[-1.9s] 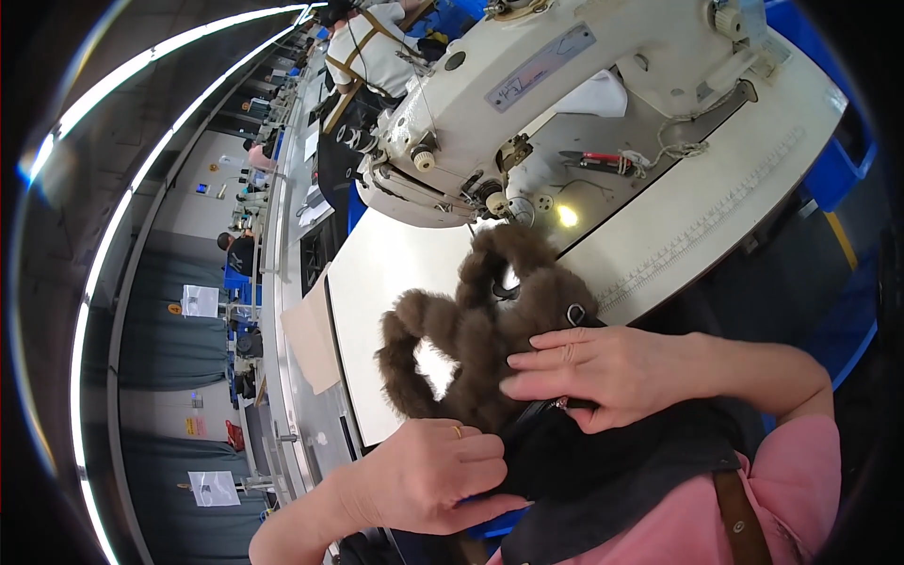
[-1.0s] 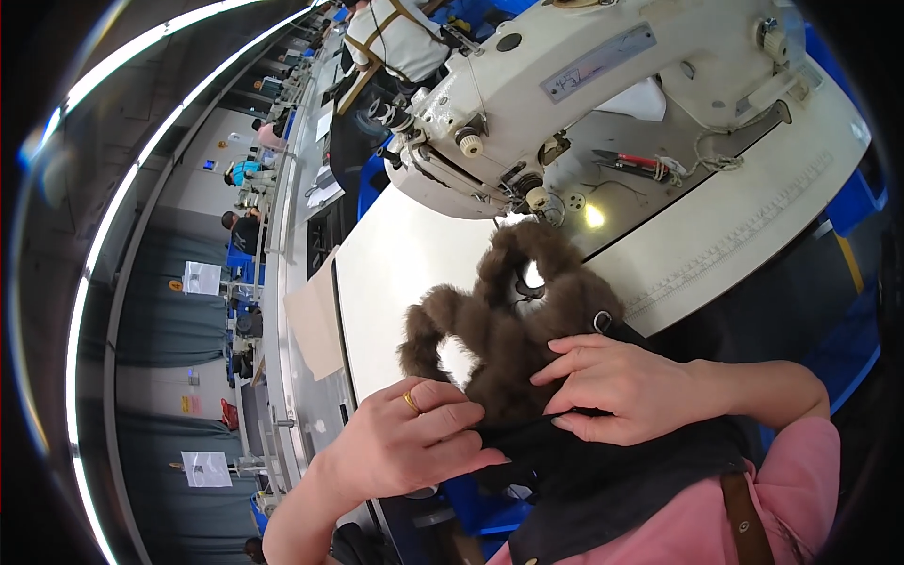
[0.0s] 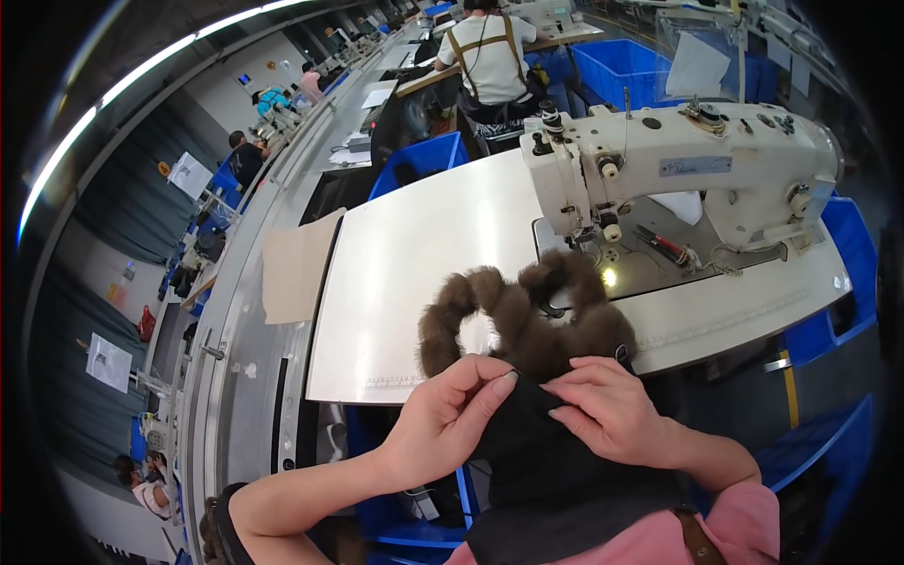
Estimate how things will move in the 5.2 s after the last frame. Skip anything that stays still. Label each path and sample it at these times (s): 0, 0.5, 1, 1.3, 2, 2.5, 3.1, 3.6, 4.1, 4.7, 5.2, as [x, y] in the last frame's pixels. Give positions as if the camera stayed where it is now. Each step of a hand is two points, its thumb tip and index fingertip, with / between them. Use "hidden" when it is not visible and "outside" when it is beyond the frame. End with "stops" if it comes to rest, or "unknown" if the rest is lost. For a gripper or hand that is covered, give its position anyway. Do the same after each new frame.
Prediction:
black bag with brown fur handles: [534, 374] [499, 392] [507, 397] [513, 395] [454, 446] [540, 387] [536, 363] [533, 359] [556, 335] [555, 364] [551, 360]
left hand: [507, 383]/[516, 377] [455, 363]/[464, 352] [478, 385]/[490, 372] [485, 376]/[489, 369] [495, 319]/[504, 303] [561, 289]/[563, 282] [522, 256]/[516, 257] [455, 226]/[455, 229] [640, 367]/[647, 321] [573, 299]/[579, 285] [576, 295]/[577, 283]
right hand: [557, 413]/[555, 395] [507, 412]/[512, 397] [506, 413]/[514, 399] [509, 410]/[519, 394] [495, 461]/[479, 434] [595, 329]/[588, 361] [591, 360]/[566, 328] [580, 355]/[566, 329] [595, 344]/[568, 311] [608, 320]/[599, 311] [609, 299]/[605, 286]

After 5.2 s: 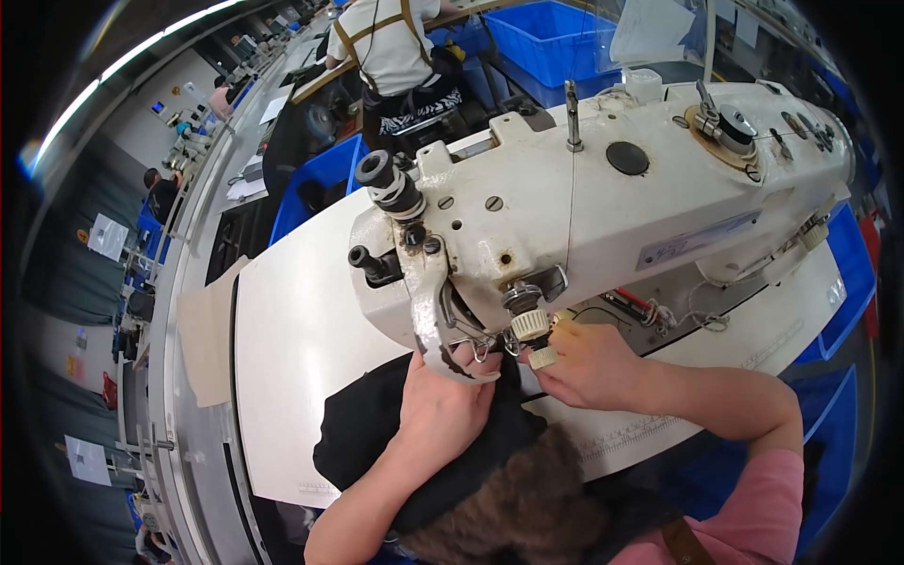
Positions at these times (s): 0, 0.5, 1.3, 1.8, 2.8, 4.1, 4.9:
black bag with brown fur handles: [473, 466] [475, 471] [478, 469] [476, 469] [473, 474] [482, 498] [481, 482]
left hand: [497, 375]/[498, 359] [491, 373]/[493, 362] [512, 375]/[509, 354] [513, 375]/[512, 353] [506, 368]/[505, 350] [488, 407]/[476, 401] [444, 417]/[448, 394]
right hand: [544, 371]/[537, 356] [550, 376]/[531, 358] [554, 309]/[559, 342] [548, 325]/[555, 349] [544, 348]/[554, 343] [522, 454]/[538, 456] [491, 414]/[470, 400]

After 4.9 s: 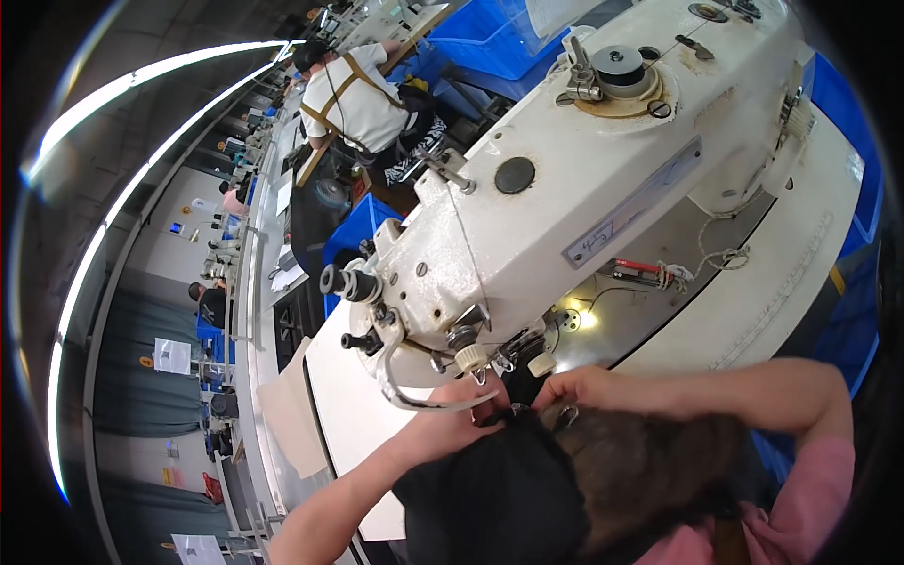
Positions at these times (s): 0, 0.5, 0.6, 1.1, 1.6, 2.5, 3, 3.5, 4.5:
black bag with brown fur handles: [551, 480] [544, 492] [527, 491] [496, 491] [492, 479] [507, 471] [505, 472] [507, 484] [540, 482]
left hand: [504, 430]/[503, 409] [500, 440]/[515, 410] [492, 437]/[502, 411] [495, 419]/[513, 396] [489, 427]/[507, 404] [494, 424]/[508, 399] [512, 421]/[529, 397] [524, 418]/[537, 397] [552, 394]/[549, 369]
right hand: [547, 416]/[527, 408] [553, 422]/[549, 414] [542, 426]/[536, 416] [528, 443]/[523, 406] [540, 440]/[529, 403] [533, 418]/[532, 423] [552, 412]/[552, 412] [561, 390]/[553, 384] [601, 386]/[583, 379]

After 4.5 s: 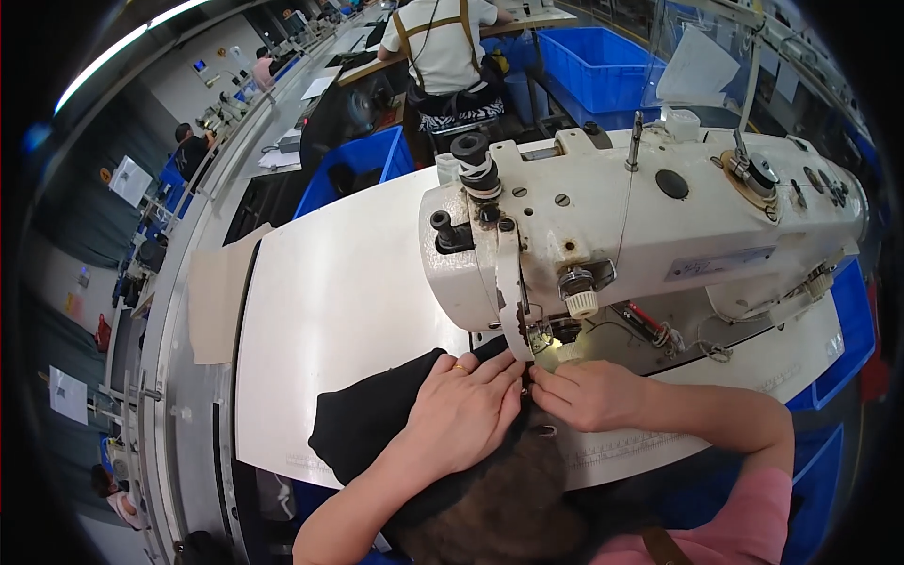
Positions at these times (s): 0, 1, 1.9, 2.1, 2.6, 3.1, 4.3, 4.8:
black bag with brown fur handles: [466, 473] [465, 464] [459, 458] [467, 457] [469, 457] [472, 468] [489, 469] [473, 459]
left hand: [520, 390]/[522, 365] [520, 373]/[513, 363] [462, 388]/[463, 368] [474, 386]/[480, 369] [471, 384]/[488, 364] [464, 388]/[475, 367] [437, 372]/[448, 365] [463, 381]/[478, 363]
right hand: [558, 404]/[546, 390] [556, 388]/[545, 376] [544, 378]/[547, 370] [537, 385]/[536, 376] [532, 390]/[518, 377] [546, 384]/[534, 369] [541, 384]/[539, 372] [533, 388]/[537, 381]

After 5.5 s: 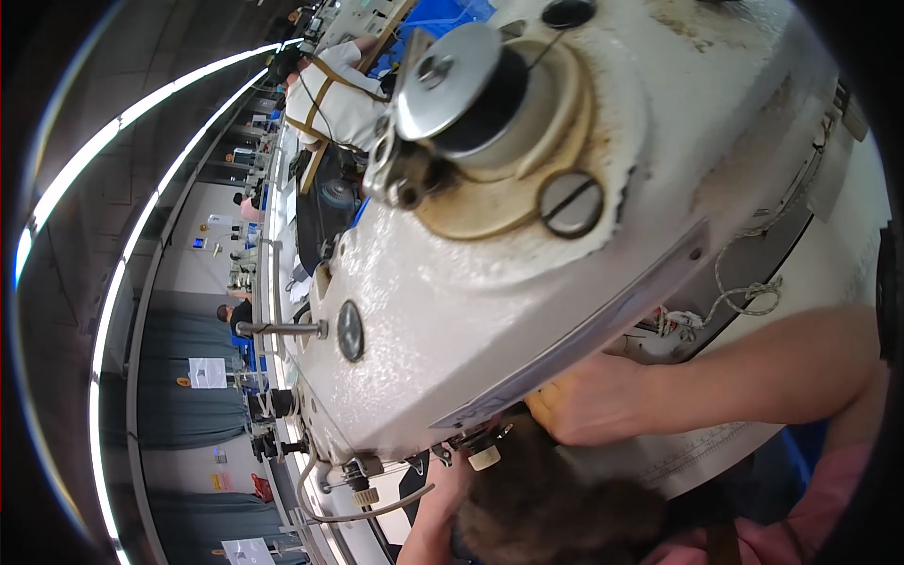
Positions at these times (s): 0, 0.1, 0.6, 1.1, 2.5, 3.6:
left hand: [473, 429]/[481, 418] [473, 434]/[482, 414] [450, 408]/[483, 400] [470, 406]/[487, 397] [504, 544]/[506, 540] outside

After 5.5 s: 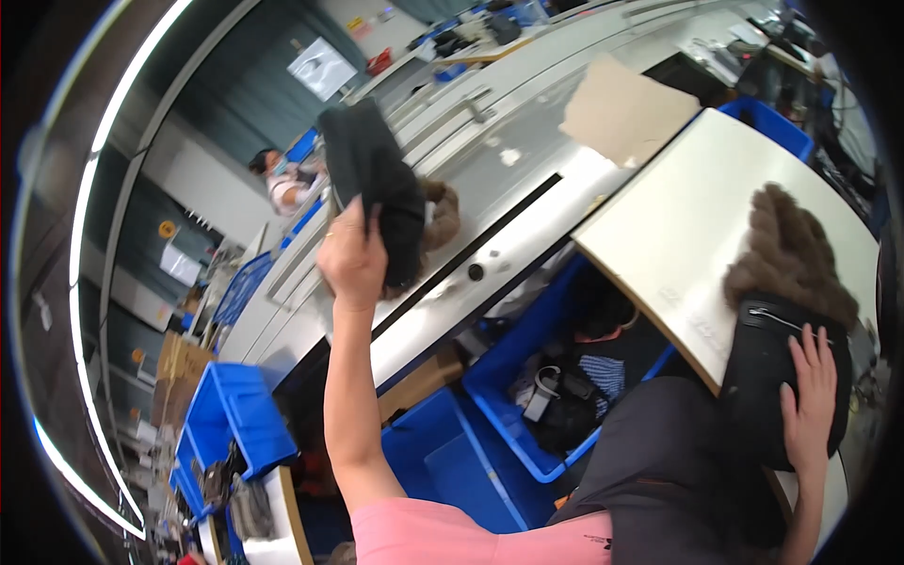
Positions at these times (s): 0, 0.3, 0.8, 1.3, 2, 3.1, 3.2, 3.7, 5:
black bag with brown fur handles: [788, 332] [794, 351] [798, 368] [795, 392] [782, 408] [763, 425] [764, 427] [766, 434] [775, 435]
black bag with brown fur handles: [384, 198] [550, 186] [549, 179] stops
left hand: [366, 222]/[366, 207] [535, 228]/[548, 209] outside [691, 399]/[699, 397] [708, 422]/[699, 437] [667, 441]/[646, 460] [667, 441]/[646, 462] [665, 447]/[650, 472] [729, 414]/[735, 418]
right hand: [793, 388]/[802, 343] [775, 420]/[789, 368] [778, 442]/[795, 396] [780, 451]/[785, 430] [730, 428]/[744, 418] [672, 477]/[709, 466] [671, 480]/[708, 468] [664, 502]/[708, 469] [610, 517]/[623, 511]

